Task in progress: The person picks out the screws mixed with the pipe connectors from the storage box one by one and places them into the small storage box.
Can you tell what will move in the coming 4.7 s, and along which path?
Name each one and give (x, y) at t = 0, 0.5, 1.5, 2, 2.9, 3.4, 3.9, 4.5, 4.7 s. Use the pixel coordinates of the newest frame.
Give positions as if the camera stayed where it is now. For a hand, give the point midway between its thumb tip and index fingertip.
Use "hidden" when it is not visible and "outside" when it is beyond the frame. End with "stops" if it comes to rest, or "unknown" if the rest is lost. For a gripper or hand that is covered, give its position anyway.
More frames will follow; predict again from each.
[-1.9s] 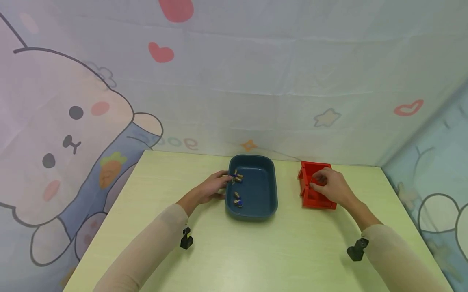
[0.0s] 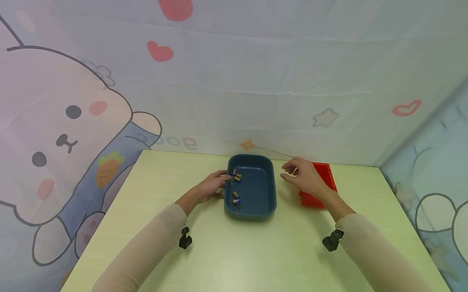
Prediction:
right hand: (277, 171) (268, 171) (256, 171) (247, 169) (239, 171) (236, 173) (232, 175) stops

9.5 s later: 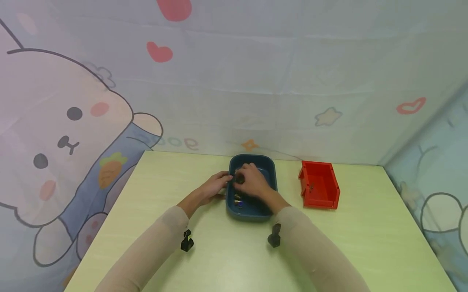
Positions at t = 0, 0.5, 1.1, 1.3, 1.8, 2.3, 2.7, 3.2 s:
small dark screw: hidden (241, 177) (250, 179) (251, 179) (257, 179) (268, 175) (280, 172) (291, 171)
right hand: (234, 179) (240, 177) (248, 179) (249, 179) (254, 180) (264, 175) (276, 172) (286, 171)

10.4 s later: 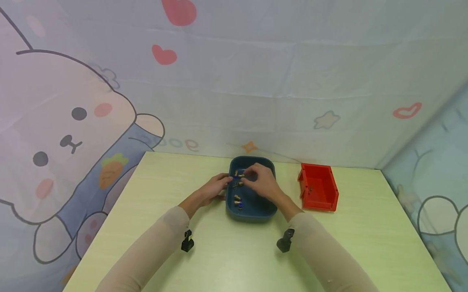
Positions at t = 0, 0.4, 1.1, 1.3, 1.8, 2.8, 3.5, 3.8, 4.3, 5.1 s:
right hand: (241, 175) (240, 175) (237, 177) (236, 177) (235, 182) (236, 185) (236, 184) (236, 181) (238, 178) (244, 176)

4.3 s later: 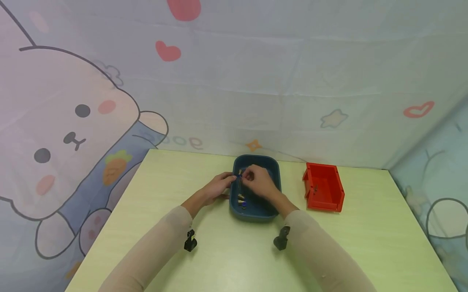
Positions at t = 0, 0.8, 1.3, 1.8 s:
small dark screw: (241, 176) (249, 176) (256, 178) (259, 178)
right hand: (241, 176) (248, 175) (255, 177) (259, 178)

